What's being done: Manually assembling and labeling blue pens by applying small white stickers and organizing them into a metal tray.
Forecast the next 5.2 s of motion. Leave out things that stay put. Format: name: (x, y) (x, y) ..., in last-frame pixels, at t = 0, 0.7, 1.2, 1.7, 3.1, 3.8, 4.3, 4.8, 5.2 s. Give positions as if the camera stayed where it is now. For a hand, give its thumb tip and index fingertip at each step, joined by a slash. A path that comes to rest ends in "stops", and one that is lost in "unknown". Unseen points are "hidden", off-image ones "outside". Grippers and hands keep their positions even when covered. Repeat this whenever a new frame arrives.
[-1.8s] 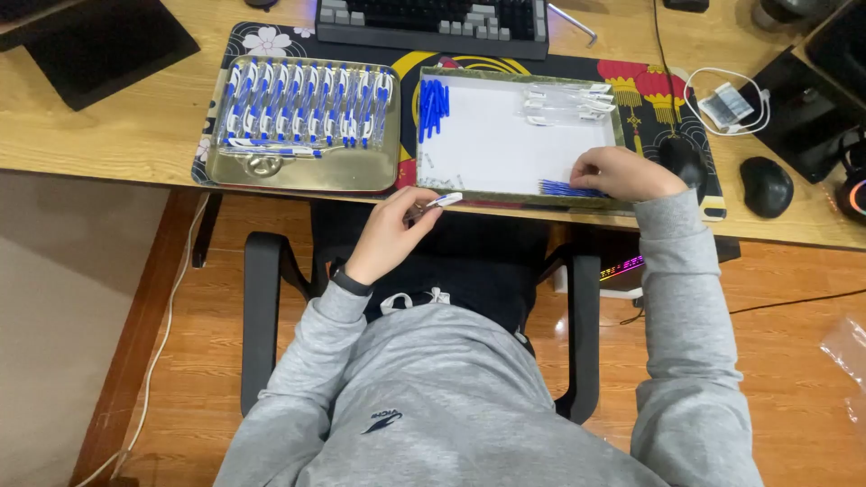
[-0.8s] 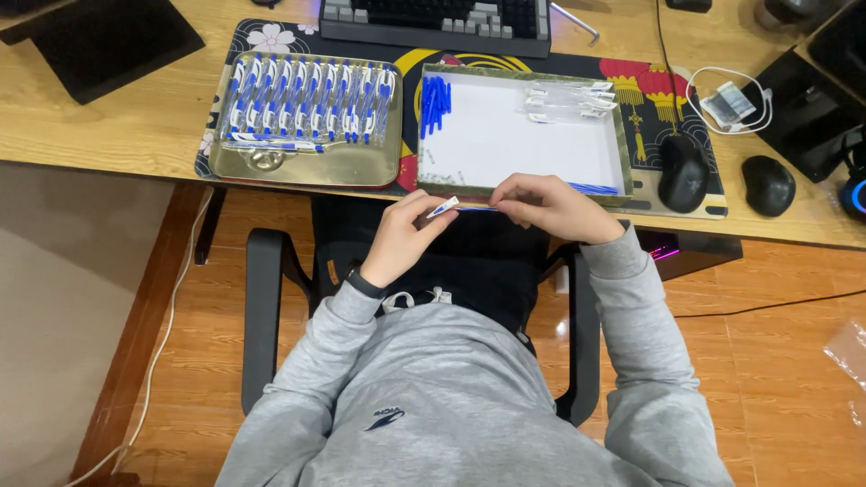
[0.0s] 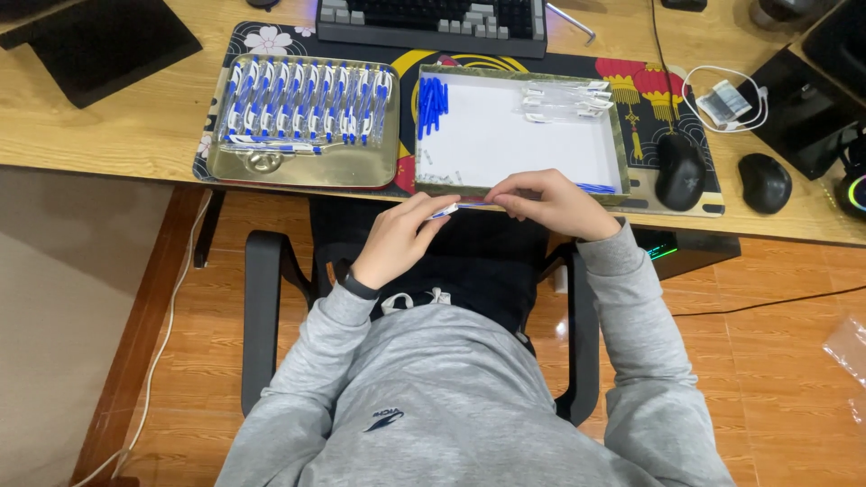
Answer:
clear pen barrel with white clip: (440, 212) (433, 208) (420, 202) (425, 206) (442, 231) (435, 227) (436, 224) (429, 219) (435, 224)
thin blue ink refill: (480, 204) (461, 198) hidden hidden hidden hidden hidden hidden hidden
blue pen plunger: hidden hidden hidden (447, 103) (490, 209) (479, 210) (475, 208) (468, 204) (468, 209)
left hand: (443, 217)/(458, 196) (439, 214)/(443, 198) (430, 206)/(431, 196) (434, 211)/(434, 200) (464, 229)/(468, 219) (459, 220)/(465, 211) (457, 219)/(461, 211) stops
right hand: (496, 202)/(484, 199) (471, 190)/(456, 166) (461, 106)/(449, 103) (464, 116)/(458, 105) (491, 205)/(496, 198) (478, 211)/(485, 203) (471, 212)/(474, 197) (470, 203)/(476, 189) (476, 210)/(479, 202)

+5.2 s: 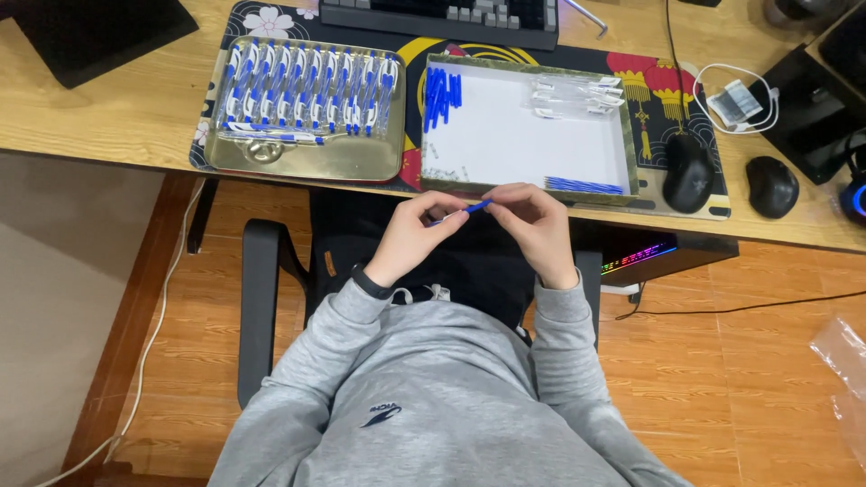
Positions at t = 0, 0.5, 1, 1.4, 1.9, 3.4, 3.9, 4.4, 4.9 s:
clear pen barrel with white clip: (444, 219) (446, 221) (444, 217) (447, 220) (453, 221) (456, 211) stops
right hand: (488, 207)/(491, 199) (486, 203)/(491, 197) (483, 205)/(485, 192) (476, 214)/(480, 207) (476, 218)/(473, 218) (490, 210)/(473, 207) (512, 188)/(467, 189) (512, 188)/(463, 195) (499, 195)/(464, 198)

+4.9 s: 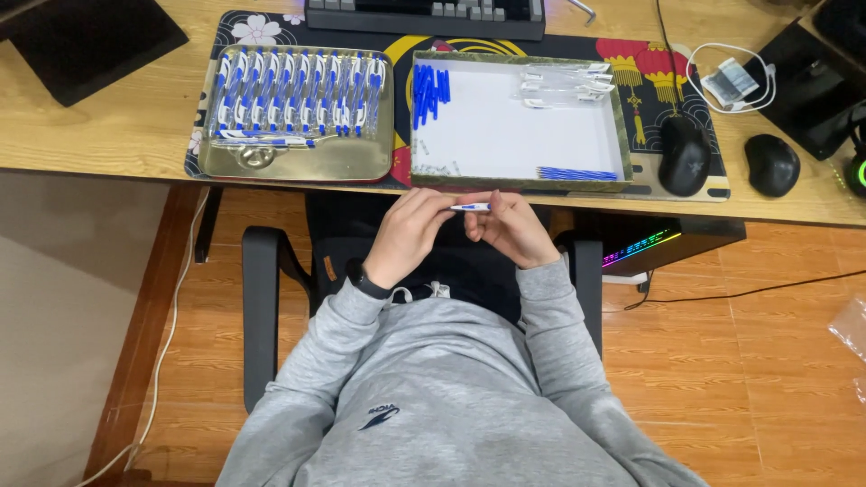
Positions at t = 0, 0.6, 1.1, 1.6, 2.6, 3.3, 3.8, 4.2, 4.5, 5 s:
clear pen barrel with white clip: (455, 207) (412, 181) (268, 136) (270, 155) (275, 149) (266, 146) stops
clear pen barrel with white clip: (558, 104) (558, 104) (558, 104) (558, 104) (558, 104) (558, 104) (558, 105) (547, 113) (454, 144) (433, 182)
left hand: (450, 209)/(458, 204) (413, 187)/(419, 178) (273, 145)/(274, 129) (267, 161)/(269, 157) (272, 157)/(268, 154) (293, 144)/(293, 152) (304, 151)/(300, 157) (324, 156)/(319, 161) (417, 182)/(419, 170) (434, 197)/(434, 169)
right hand: (493, 191)/(459, 196) (514, 178)/(476, 176) (498, 185)/(474, 183) (495, 187)/(474, 186) (492, 187)/(473, 185) (565, 108)/(561, 110) (557, 107)/(564, 103) (543, 118)/(546, 109) (455, 153)/(454, 131) (432, 193)/(429, 179)

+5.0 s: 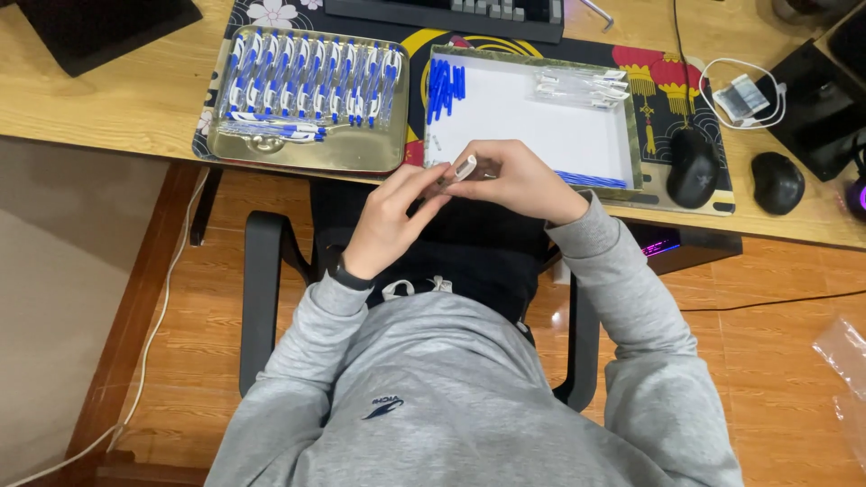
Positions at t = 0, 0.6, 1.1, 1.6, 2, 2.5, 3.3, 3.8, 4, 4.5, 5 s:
clear pen barrel with white clip: (449, 180) (430, 154) (421, 140) (416, 148) (415, 149) (442, 171) (439, 173) (443, 176) (444, 179) stops
small metal spring: hidden hidden (469, 167) (480, 166) (486, 150) (456, 155) (456, 161) hidden hidden hidden hidden
left hand: (448, 195)/(449, 167) (426, 178)/(426, 159) (408, 166)/(418, 148) (409, 165)/(416, 153) (411, 164)/(416, 155) (436, 182)/(436, 172) (436, 186)/(431, 173) (443, 185)/(435, 175) (444, 188)/(437, 176) (440, 189)/(433, 180) (440, 193)/(435, 184)
right hand: (446, 191)/(444, 176) (471, 168)/(470, 154) (472, 172)/(466, 162) (478, 168)/(480, 161) (486, 150)/(486, 148) (466, 155)/(456, 147) (456, 171)/(454, 158) (547, 172)/(551, 163) (564, 183)/(563, 174) (564, 177)/(566, 173) (567, 145)/(557, 135)

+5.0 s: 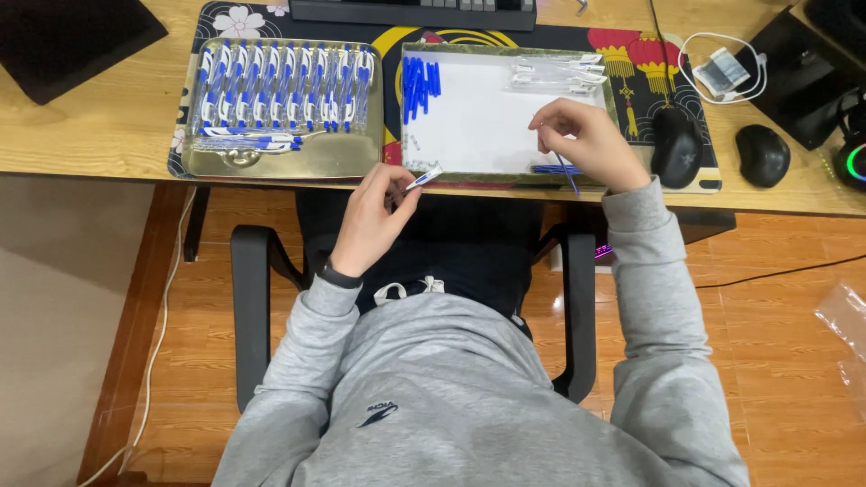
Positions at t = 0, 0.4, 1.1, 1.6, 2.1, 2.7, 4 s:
clear pen barrel with white clip: (417, 183) (414, 186) (435, 213) (436, 216) (430, 210) (407, 194) (396, 182)
thin blue ink refill: (563, 166) (562, 160) (528, 160) (490, 182) (492, 182) hidden hidden
left hand: (417, 192)/(411, 184) (416, 196)/(423, 165) (449, 216)/(460, 200) (456, 216)/(458, 189) (448, 209)/(454, 194) (426, 192)/(422, 178) (404, 184)/(412, 166)
right hand: (542, 134)/(530, 125) (535, 144)/(528, 128) (500, 181)/(511, 159) (482, 186)/(484, 176) (490, 186)/(488, 177) (481, 178)/(470, 147) (452, 76)/(452, 75)

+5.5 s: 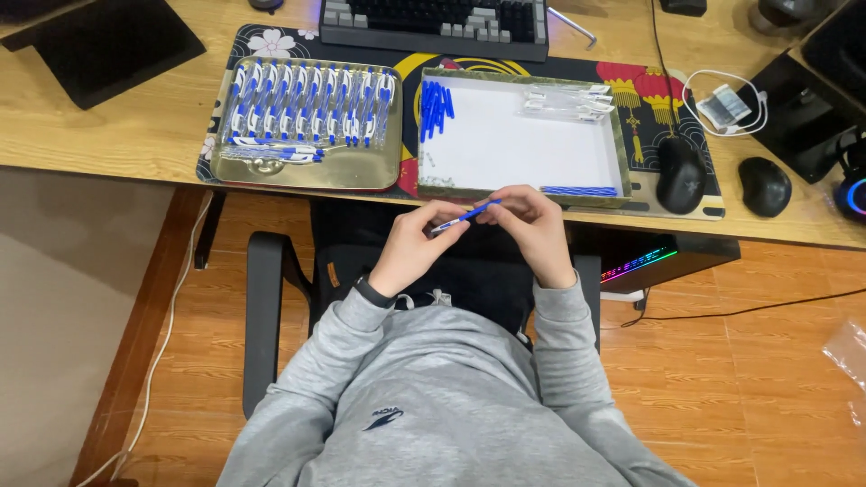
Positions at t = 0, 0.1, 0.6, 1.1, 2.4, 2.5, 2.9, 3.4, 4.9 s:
clear pen barrel with white clip: (444, 227) (444, 226) (441, 230) (449, 231) (449, 202) (449, 202) (450, 205) (454, 216) (436, 210)
left hand: (466, 226)/(468, 211) (467, 227)/(468, 212) (464, 226)/(465, 215) (468, 231)/(469, 219) (420, 185)/(434, 187) (419, 186)/(435, 188) (421, 186)/(437, 189) (436, 198)/(452, 203) (453, 221)/(460, 214)
right hand: (488, 209)/(489, 196) (488, 207)/(490, 194) (489, 213)/(484, 207) (477, 223)/(471, 217) (496, 216)/(496, 207) (493, 221)/(496, 211) (493, 224)/(493, 212) (503, 240)/(476, 234) (492, 236)/(462, 223)

